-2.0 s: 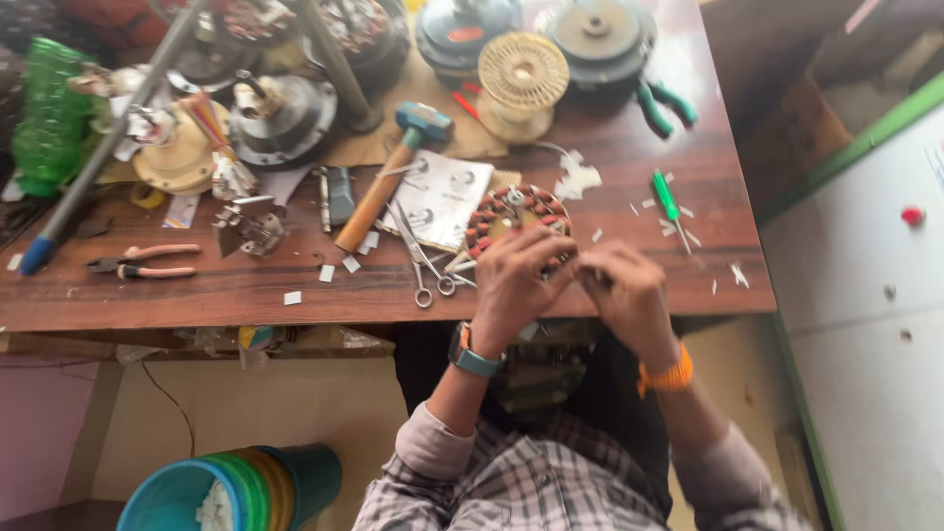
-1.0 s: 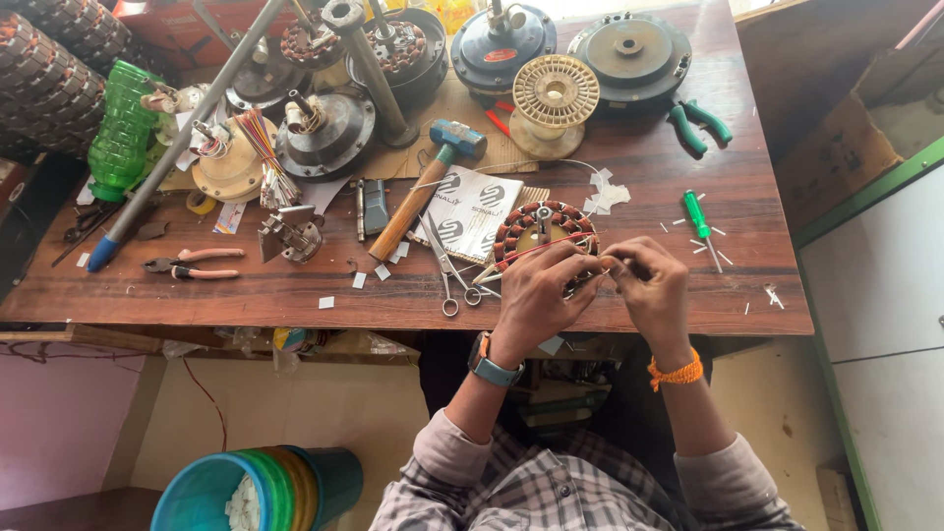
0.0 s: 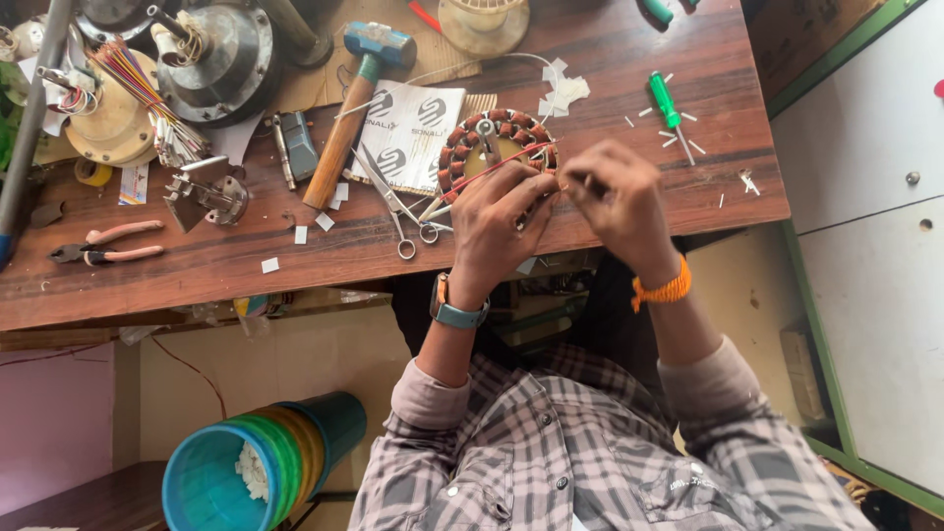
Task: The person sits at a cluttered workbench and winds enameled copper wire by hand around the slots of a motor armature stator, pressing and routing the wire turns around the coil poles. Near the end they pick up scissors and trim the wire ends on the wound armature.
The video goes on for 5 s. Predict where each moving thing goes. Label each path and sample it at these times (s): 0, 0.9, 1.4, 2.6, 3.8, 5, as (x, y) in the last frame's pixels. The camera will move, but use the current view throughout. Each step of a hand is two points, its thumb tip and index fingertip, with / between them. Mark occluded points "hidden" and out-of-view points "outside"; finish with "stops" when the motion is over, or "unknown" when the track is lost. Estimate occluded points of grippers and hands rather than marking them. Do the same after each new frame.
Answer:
right hand: (562, 179)/(563, 169) (561, 201)/(563, 186) (566, 186)/(571, 176) (571, 169)/(574, 164) (564, 189)/(570, 181) (562, 189)/(571, 178)

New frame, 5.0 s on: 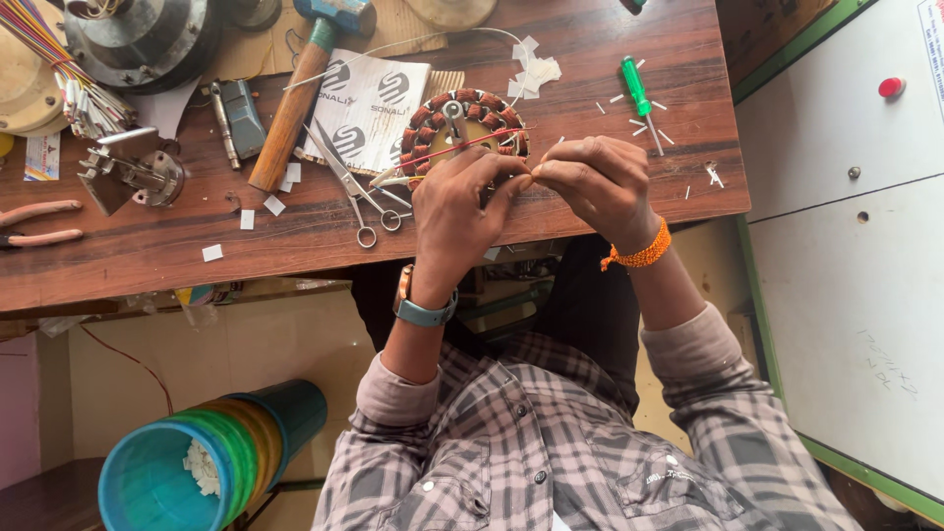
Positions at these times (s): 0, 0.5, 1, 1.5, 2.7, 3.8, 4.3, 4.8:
blue lead wire: hidden hidden (472, 250) (528, 256) (558, 266) hidden hidden (293, 254)
left hand: (529, 178)/(519, 169) (401, 211)/(389, 197) (428, 214)/(428, 204) (416, 144)/(404, 111) (556, 281)/(551, 265) (570, 271)/(574, 262) (380, 218)/(384, 227) (212, 271)/(216, 256)
right hand: (531, 176)/(541, 165) (579, 201)/(560, 215) (486, 267)/(473, 264) (547, 277)/(534, 278) (561, 262)/(565, 248) (573, 264)/(572, 261) (584, 276)/(595, 273) (522, 179)/(514, 164)

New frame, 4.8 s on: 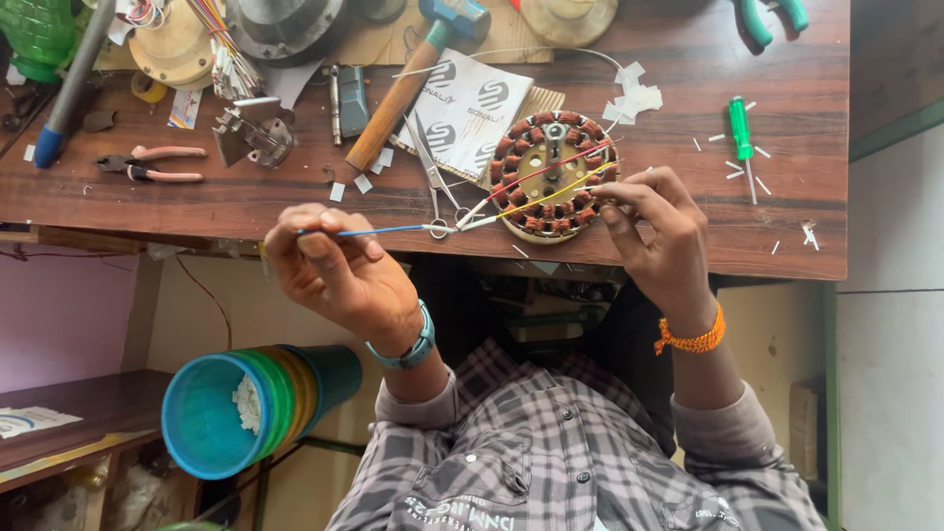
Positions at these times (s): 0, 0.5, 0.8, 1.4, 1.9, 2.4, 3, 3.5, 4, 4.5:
blue lead wire: (376, 232) (421, 215) (431, 216) (450, 220) (472, 223) (496, 227) (496, 226) (493, 221) stops
left hand: (308, 234)/(312, 221) (372, 199)/(377, 188) (385, 197)/(392, 185) (408, 190)/(413, 184) (519, 222)/(524, 215) (623, 199)/(629, 184) (628, 207)/(628, 194) (608, 206)/(626, 194) stops
right hand: (601, 201)/(597, 186) (596, 194)/(597, 175) (605, 193)/(606, 177) (604, 188)/(601, 168) (646, 184)/(648, 175) (664, 216)/(674, 203) (657, 180)/(667, 174) (651, 196)/(652, 192) (632, 194)/(638, 186) (627, 211)/(635, 203)

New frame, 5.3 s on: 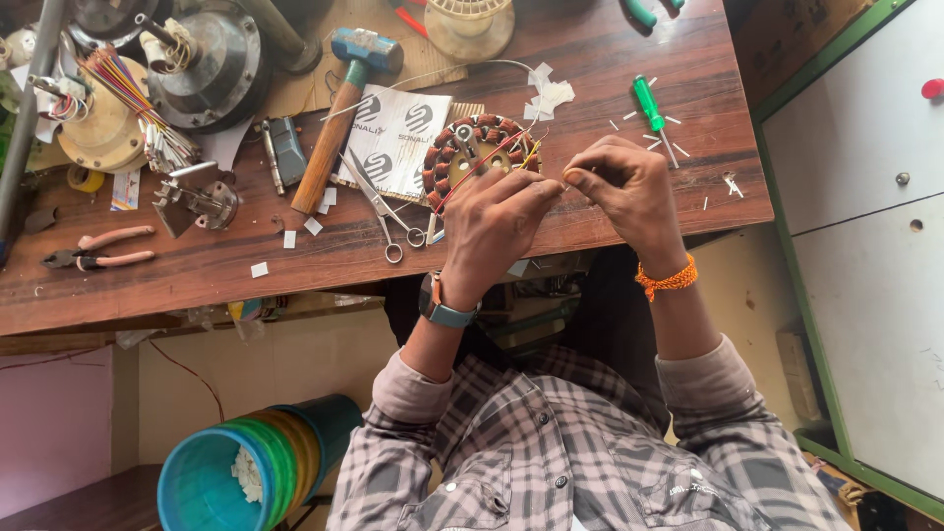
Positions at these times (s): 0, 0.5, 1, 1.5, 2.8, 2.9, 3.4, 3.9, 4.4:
left hand: (555, 197)/(558, 187) (549, 192)/(550, 181) (544, 196)/(546, 182) (547, 199)/(547, 182) (537, 191)/(534, 176) (535, 189)/(532, 177) (529, 181)/(524, 173) (529, 181)/(527, 173) (535, 183)/(531, 176)
right hand: (568, 174)/(569, 170) (559, 174)/(562, 164) (553, 191)/(554, 182) (559, 201)/(560, 194) (560, 176)/(547, 175) (558, 176)/(547, 179) (575, 190)/(555, 172) (556, 187)/(547, 176) (550, 166)/(551, 166)

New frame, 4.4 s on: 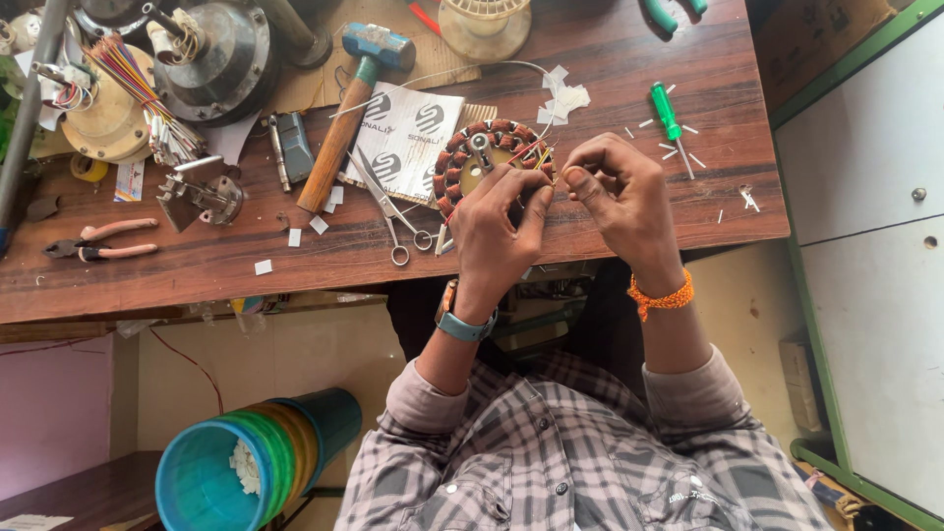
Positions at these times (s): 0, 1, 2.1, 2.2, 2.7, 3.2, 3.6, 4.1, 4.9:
left hand: (547, 190)/(543, 183) (552, 190)/(553, 177) (560, 198)/(564, 184) (564, 194)/(564, 181) (563, 197)/(568, 178) (569, 191)/(568, 178) (561, 202)/(567, 186) (568, 197)/(564, 188) (568, 202)/(574, 189)
right hand: (563, 174)/(564, 172) (581, 172)/(571, 173) (574, 207)/(586, 168) (570, 199)/(579, 171) (583, 188)/(586, 182) (579, 186)/(587, 176) (586, 186)/(587, 185) (582, 184)/(583, 177) (598, 182)/(597, 184)

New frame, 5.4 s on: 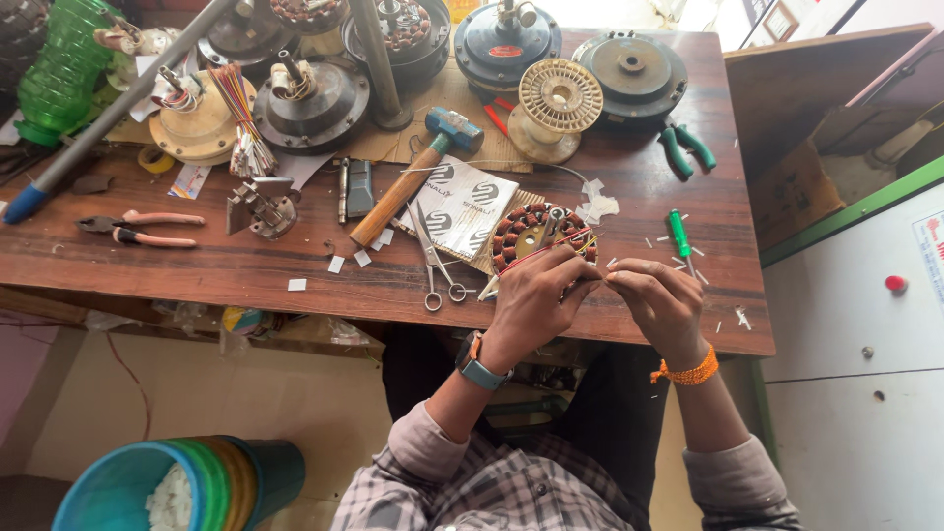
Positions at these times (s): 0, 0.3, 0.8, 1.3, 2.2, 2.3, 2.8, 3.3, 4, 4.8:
steel scissors: (431, 257) (431, 257) (431, 257) (431, 257) (412, 352) (433, 369) (480, 359) (623, 332) (776, 304) (744, 294)
left hand: (599, 283)/(595, 276) (579, 290)/(586, 283) (591, 297)/(596, 282) (527, 306)/(530, 298) (405, 334)/(381, 272) (424, 337)/(421, 301) (469, 335)/(488, 326) (316, 331)/(351, 244) outside outside
right hand: (607, 275)/(614, 270) (637, 281)/(635, 291) (724, 269)/(726, 272) (700, 304)/(694, 313) (518, 411)/(512, 410) (505, 411)/(506, 405) (522, 393)/(526, 370) (543, 421)/(542, 383) (747, 302)/(763, 298) (700, 312)/(735, 298)

